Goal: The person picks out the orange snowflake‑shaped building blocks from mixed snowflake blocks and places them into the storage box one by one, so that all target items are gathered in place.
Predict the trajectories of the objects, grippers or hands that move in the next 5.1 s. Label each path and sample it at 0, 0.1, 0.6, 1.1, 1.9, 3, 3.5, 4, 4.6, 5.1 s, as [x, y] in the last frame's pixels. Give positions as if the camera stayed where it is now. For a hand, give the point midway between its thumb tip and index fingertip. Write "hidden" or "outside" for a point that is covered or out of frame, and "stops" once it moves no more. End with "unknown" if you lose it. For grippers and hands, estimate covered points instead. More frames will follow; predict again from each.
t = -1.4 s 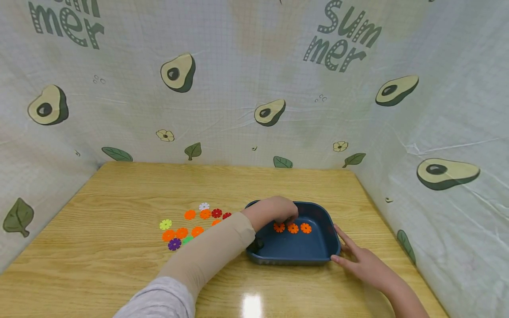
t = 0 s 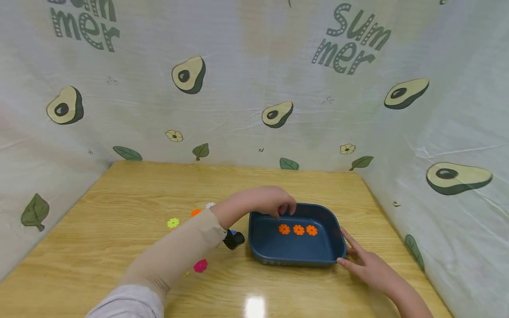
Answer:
orange snowflake block: [176, 235] [176, 235] [176, 235] [176, 235] hidden [175, 233] [176, 233] [175, 235] [174, 234] [192, 230]
left hand: [287, 220] [285, 222] [259, 228] [227, 229] [189, 235] [175, 240] [175, 239] [175, 241] [175, 239] [192, 234]

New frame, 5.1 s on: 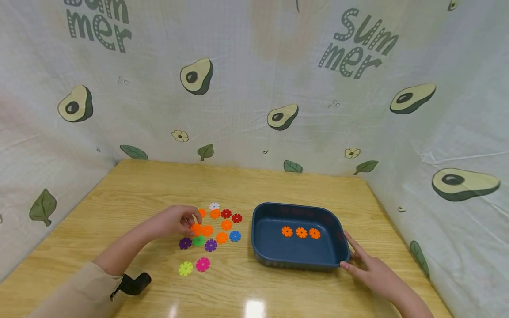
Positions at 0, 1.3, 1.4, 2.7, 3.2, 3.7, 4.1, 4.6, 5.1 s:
orange snowflake block: [196, 229] [259, 224] [262, 223] [276, 227] stops
left hand: [196, 233] [262, 228] [264, 226] [279, 228] [279, 230] [277, 235] [276, 236] [278, 235] [277, 230]

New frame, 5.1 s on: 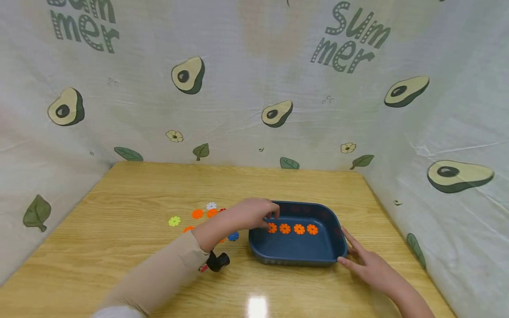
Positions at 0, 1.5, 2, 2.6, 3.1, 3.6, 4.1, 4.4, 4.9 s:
orange snowflake block: [222, 241] [222, 241] [222, 241] [220, 237] [221, 236] [235, 227] [255, 223] [263, 222] [267, 223]
left hand: [274, 229] [222, 243] [220, 244] [221, 244] [224, 244] [238, 233] [259, 229] [267, 228] [270, 228]

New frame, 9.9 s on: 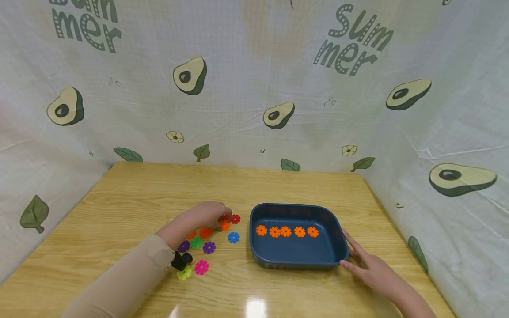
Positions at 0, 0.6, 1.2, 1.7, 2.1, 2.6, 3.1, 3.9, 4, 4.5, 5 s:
orange snowflake block: [224, 225] [225, 226] [225, 226] [233, 218] [250, 217] [275, 222] [297, 230] [321, 234] [323, 233] [320, 235] [317, 240]
left hand: [224, 230] [223, 231] [225, 231] [234, 221] [252, 221] [280, 227] [302, 236] [327, 238] [328, 238] [323, 236] [319, 243]

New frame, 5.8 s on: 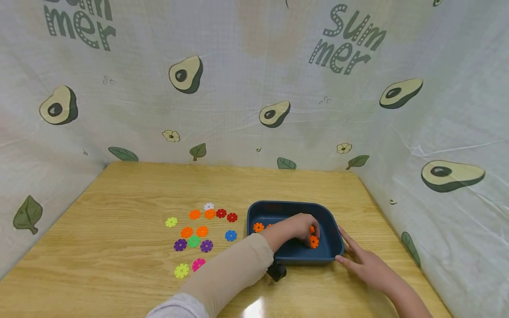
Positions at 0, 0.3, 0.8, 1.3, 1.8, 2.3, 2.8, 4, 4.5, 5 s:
left hand: [317, 246] [317, 247] [321, 241] [311, 236] [286, 232] [250, 237] [216, 240] [186, 235] stops

